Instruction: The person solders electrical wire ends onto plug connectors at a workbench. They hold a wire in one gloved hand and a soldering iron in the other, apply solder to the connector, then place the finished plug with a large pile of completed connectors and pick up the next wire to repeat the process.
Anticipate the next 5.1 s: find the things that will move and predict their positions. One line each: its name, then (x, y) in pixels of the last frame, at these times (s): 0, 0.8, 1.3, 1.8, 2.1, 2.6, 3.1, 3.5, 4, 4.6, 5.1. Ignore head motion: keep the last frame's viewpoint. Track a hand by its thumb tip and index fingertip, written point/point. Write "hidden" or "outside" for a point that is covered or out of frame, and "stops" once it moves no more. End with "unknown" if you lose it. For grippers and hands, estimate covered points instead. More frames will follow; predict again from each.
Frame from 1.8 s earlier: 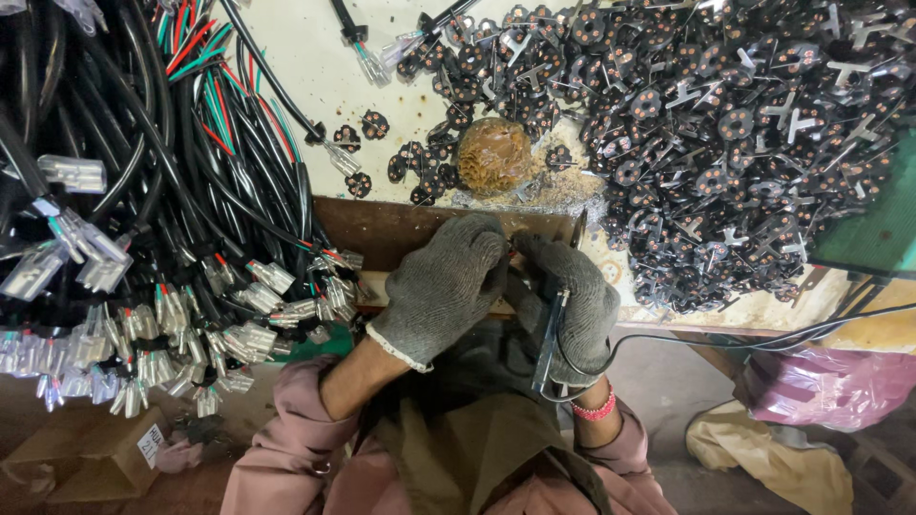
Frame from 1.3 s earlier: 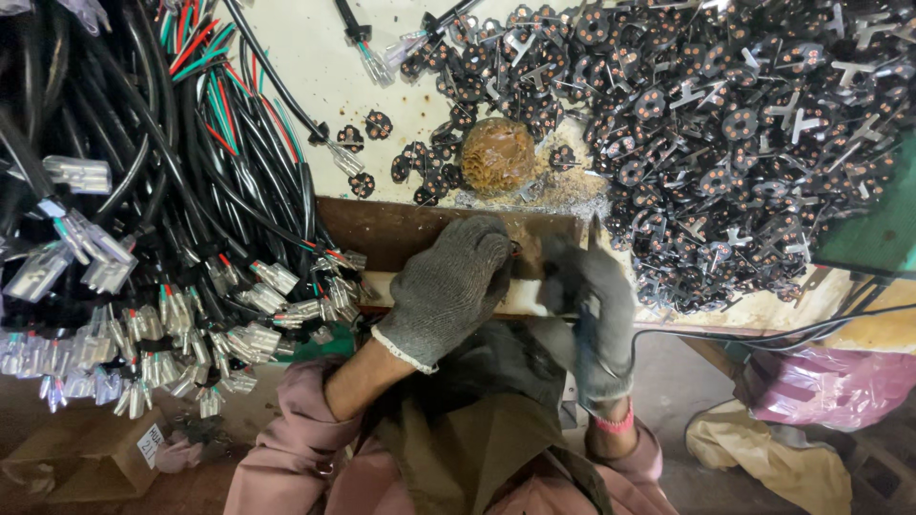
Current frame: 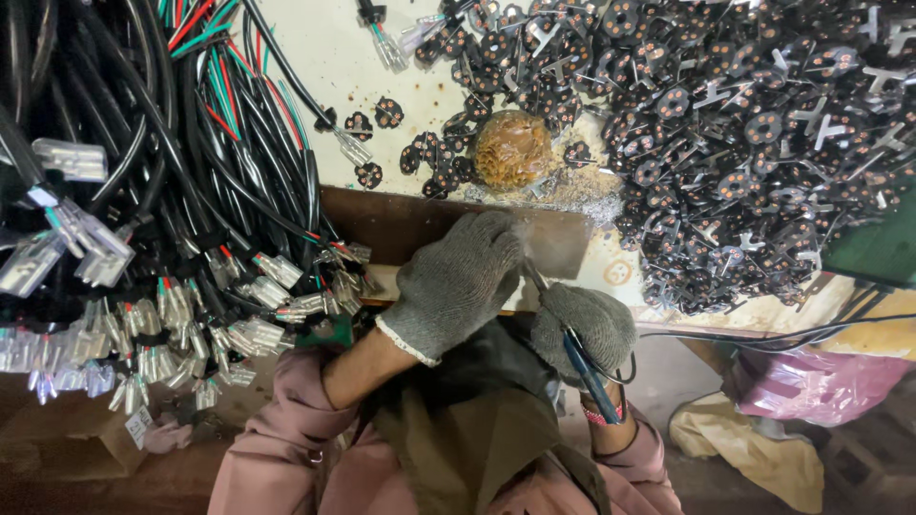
blue-handled soldering iron: (567, 335) (558, 342) (568, 337) (568, 334) (570, 340) (662, 366) (596, 294) (566, 297) (533, 309) (555, 296) (629, 268)
black three-core cable with clear terminals (first): hidden hidden hidden hidden hidden (489, 252) (491, 246) (491, 250) (490, 253) (551, 234) (624, 212)
round black contact disc (first): hidden hidden hidden (523, 252) (525, 256) (500, 240) (500, 240) (499, 236) (493, 239) hidden hidden
round black contact disc (second): hidden hidden hidden hidden hidden hidden (557, 217) (546, 243) (548, 226) stops
left hand: (515, 271)/(517, 242) (511, 283)/(509, 255) (511, 288)/(509, 258) (512, 277)/(508, 256) (513, 276)/(508, 257) (494, 253)/(493, 238) (490, 256)/(487, 239) (492, 244)/(480, 246) (488, 255)/(482, 244) (502, 283)/(504, 254) (543, 315)/(557, 280)
right hand: (539, 318)/(554, 300) (527, 325)/(548, 308) (534, 315)/(553, 301) (537, 308)/(554, 296) (538, 308)/(556, 295) (613, 308)/(649, 306) (562, 222)/(574, 213) (530, 262)/(562, 249) (532, 277)/(534, 242) (548, 277)/(571, 242) (567, 256)/(598, 235)

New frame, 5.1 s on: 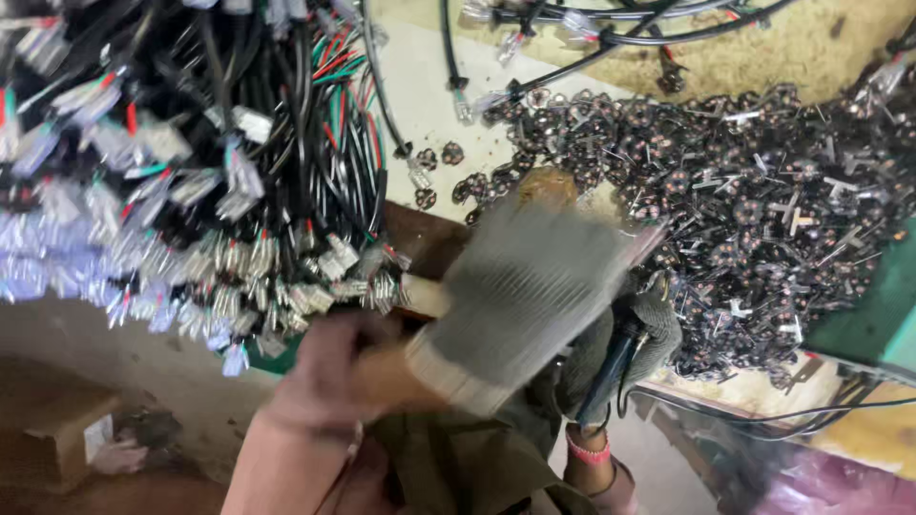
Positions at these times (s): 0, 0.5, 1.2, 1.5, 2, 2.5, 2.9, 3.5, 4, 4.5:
blue-handled soldering iron: (630, 332) (616, 335) (587, 381) (586, 368) (592, 368) (588, 381) (590, 381) (587, 379) (588, 372) (603, 382)
black three-core cable with clear terminals (first): (630, 250) (654, 39) (654, 39) (654, 39) hidden hidden hidden hidden hidden hidden
black three-core cable with clear terminals (second): (378, 86) (366, 32) (513, 343) (508, 325) (518, 322) (514, 323) (513, 323) (521, 323) (519, 331) (528, 344)
left hand: (549, 350)/(566, 320) (401, 161)/(390, 142) (532, 382)/(540, 349) (513, 332)/(515, 325) (510, 338)/(515, 324) (507, 334)/(509, 318) (501, 336)/(504, 320) (490, 359)/(517, 328) (498, 352)/(508, 335) (518, 360)/(520, 348)
right hand: (574, 313)/(604, 298) (588, 303)/(618, 296) (565, 363)/(583, 347) (569, 351)/(574, 346) (535, 330)/(585, 322) (539, 347)/(533, 334) (527, 348)/(525, 338) (523, 348)/(520, 346) (530, 369)/(580, 336) (544, 368)/(555, 347)

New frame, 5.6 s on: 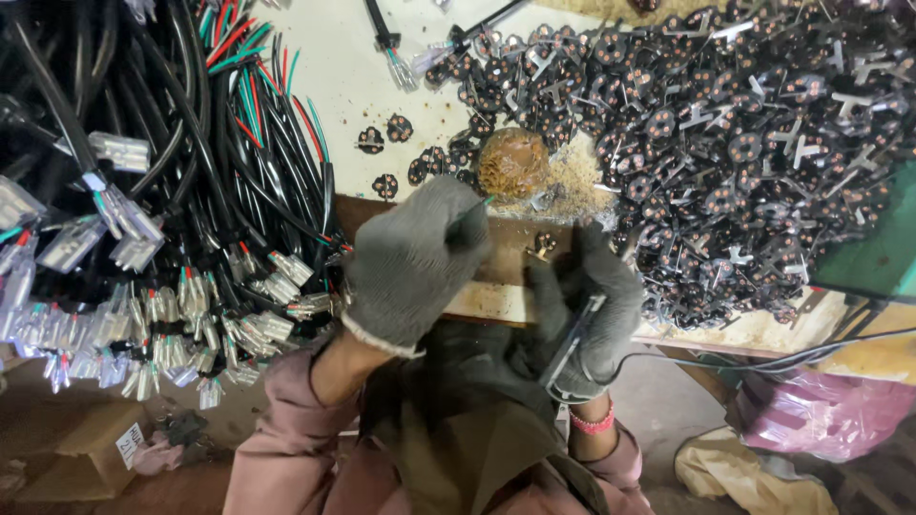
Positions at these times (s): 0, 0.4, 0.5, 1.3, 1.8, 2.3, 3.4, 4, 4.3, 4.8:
blue-handled soldering iron: (588, 312) (572, 316) (563, 319) (564, 345) stops
black three-core cable with clear terminals (second): (461, 220) (473, 270) (481, 271) (492, 278) (496, 284) stops
round black contact disc (second): (544, 243) (528, 255) (518, 257) stops
left hand: (476, 223)/(467, 218) (488, 271)/(481, 260) (497, 275)/(491, 264) (506, 279)/(499, 271) (518, 282)/(509, 272) (508, 279)/(504, 269) (509, 280)/(504, 270) (511, 279)/(503, 269) (512, 278)/(501, 272) (512, 283)/(509, 261)
right hand: (540, 271)/(590, 264) (527, 278)/(569, 271) (517, 284)/(559, 273) (535, 336)/(552, 315) (529, 338)/(549, 312) (534, 342)/(552, 314) (534, 338)/(552, 317) (530, 334)/(548, 317) stops

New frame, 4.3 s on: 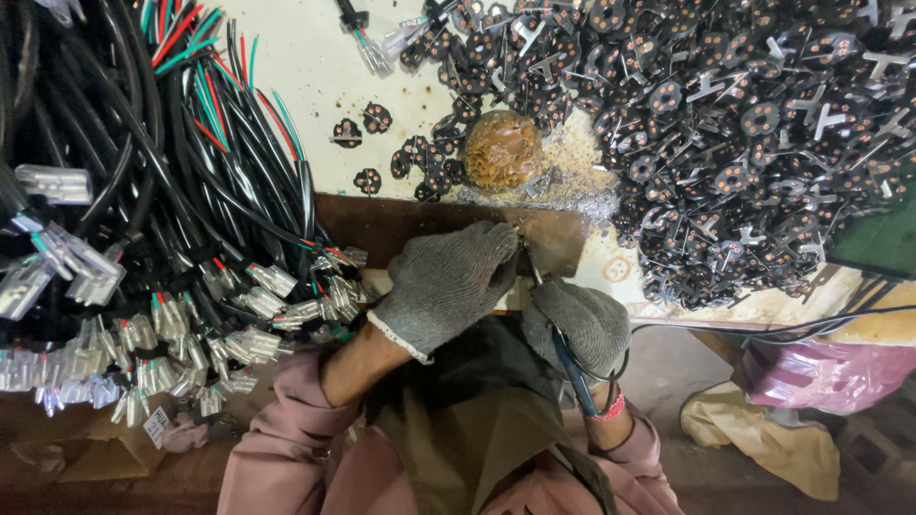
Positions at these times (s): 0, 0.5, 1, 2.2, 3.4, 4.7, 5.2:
blue-handled soldering iron: (558, 336) (563, 330) (565, 331) (567, 329) (612, 364) (590, 332) (579, 322)
black three-core cable with clear terminals (second): (499, 266) (500, 265) (500, 268) (390, 305) (391, 300) stops
left hand: (511, 261)/(500, 255) (512, 266)/(508, 243) (509, 266)/(507, 249) (525, 285)/(516, 247) (499, 257)/(510, 235) (521, 255)/(512, 237) (516, 256)/(513, 243)
right hand: (526, 313)/(543, 298) (532, 309)/(550, 293) (543, 315)/(558, 295) (549, 311)/(566, 289) (570, 290)/(598, 261) (563, 295)/(570, 273) (547, 299)/(558, 278)

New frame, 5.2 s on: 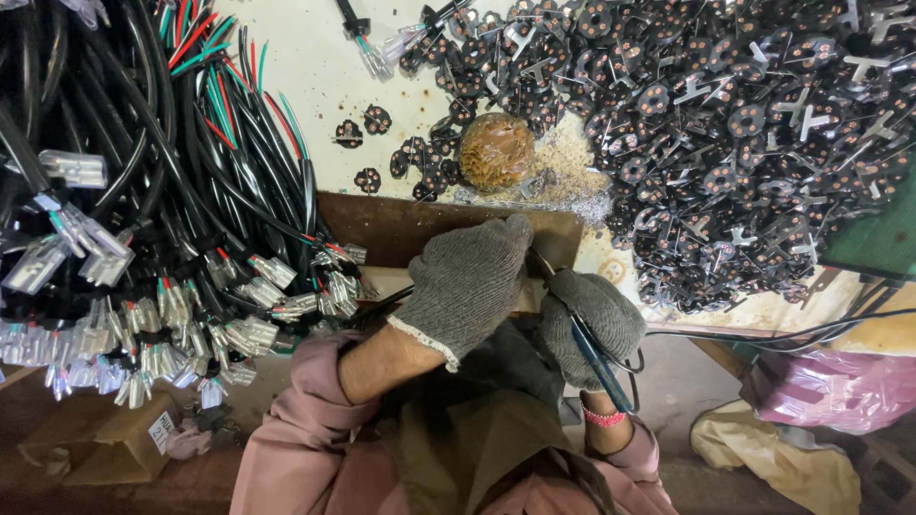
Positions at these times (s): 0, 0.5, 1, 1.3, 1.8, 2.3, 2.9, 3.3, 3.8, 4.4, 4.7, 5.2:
blue-handled soldering iron: (578, 328) (583, 333) (619, 317) (631, 323) (643, 226) (619, 318) (604, 312) (595, 308) (528, 354) (578, 316) (591, 307) (581, 304)
black three-core cable with clear terminals (second): (392, 299) (392, 299) (393, 297) (387, 295) (355, 304) (363, 307) (363, 307) (382, 306) (378, 312) (478, 291) (491, 286) (490, 277)
round black contact disc (second): hidden hidden hidden hidden (486, 244) (493, 248) (496, 253) (512, 251) (509, 252) (493, 242) (495, 236) (498, 230)
round black contact disc (third): hidden hidden hidden hidden hidden (546, 248) (552, 236) (552, 221) stops
left hand: (515, 260)/(512, 247) (512, 263)/(513, 249) (518, 267)/(516, 244) (510, 254)/(507, 242) (474, 251)/(467, 247) (487, 258)/(476, 254) (489, 259)/(478, 252) (504, 264)/(499, 252) (510, 266)/(496, 251) (486, 303)/(487, 261) (493, 294)/(494, 278) (496, 281)/(496, 265)
right hand: (546, 304)/(557, 283) (551, 304)/(562, 282) (599, 296)/(589, 271) (593, 302)/(602, 282) (607, 155)/(635, 147) (549, 260)/(619, 251) (533, 268)/(518, 233) (552, 273)/(568, 244) (494, 325)/(526, 305) (516, 292)/(530, 279) (526, 294)/(562, 278) (524, 279)/(546, 262)

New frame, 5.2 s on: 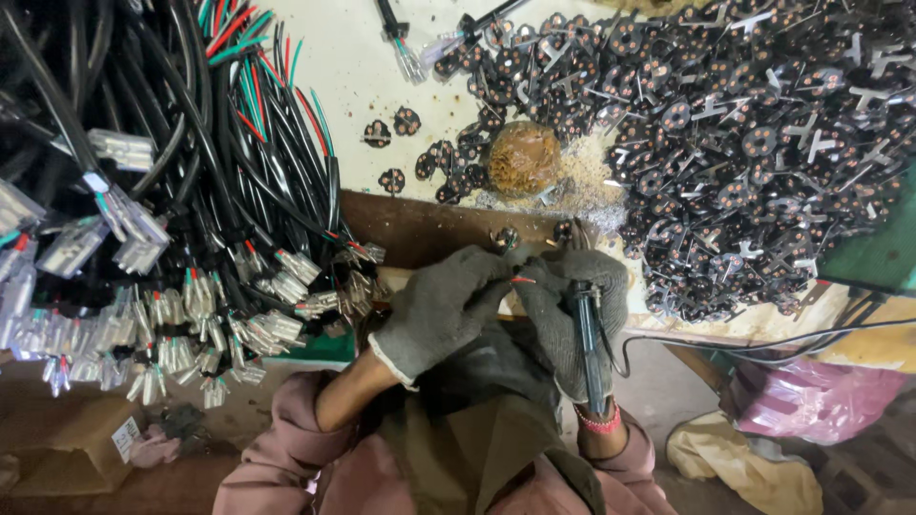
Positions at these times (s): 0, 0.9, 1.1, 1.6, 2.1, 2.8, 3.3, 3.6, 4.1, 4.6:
blue-handled soldering iron: (584, 312) (592, 318) (597, 319) (588, 318) (555, 317) (553, 316) (556, 313) (559, 309) (570, 331) (560, 341)
black three-core cable with clear terminals (second): (495, 283) (511, 292) (510, 288) (472, 193) (477, 307) (489, 293) (497, 266) (501, 268) stops
round black contact disc (second): (505, 237) (522, 252) (519, 244) (453, 128) (504, 268) (513, 262) (510, 255) stops
left hand: (503, 287)/(503, 271) (524, 297)/(522, 297) (521, 290)/(523, 284) (481, 171)/(475, 167) (496, 317)/(493, 304) (499, 298)/(498, 283) (491, 283)/(492, 261) (499, 274)/(493, 260) (504, 272)/(496, 258) (508, 282)/(509, 260)
right hand: (526, 287)/(552, 270) (544, 295)/(543, 281) (538, 295)/(544, 285) (541, 283)/(558, 280) (529, 296)/(539, 271) (508, 298)/(536, 264) (511, 277)/(527, 247) (515, 275)/(528, 248) (542, 322)/(552, 300) (529, 325)/(546, 305)

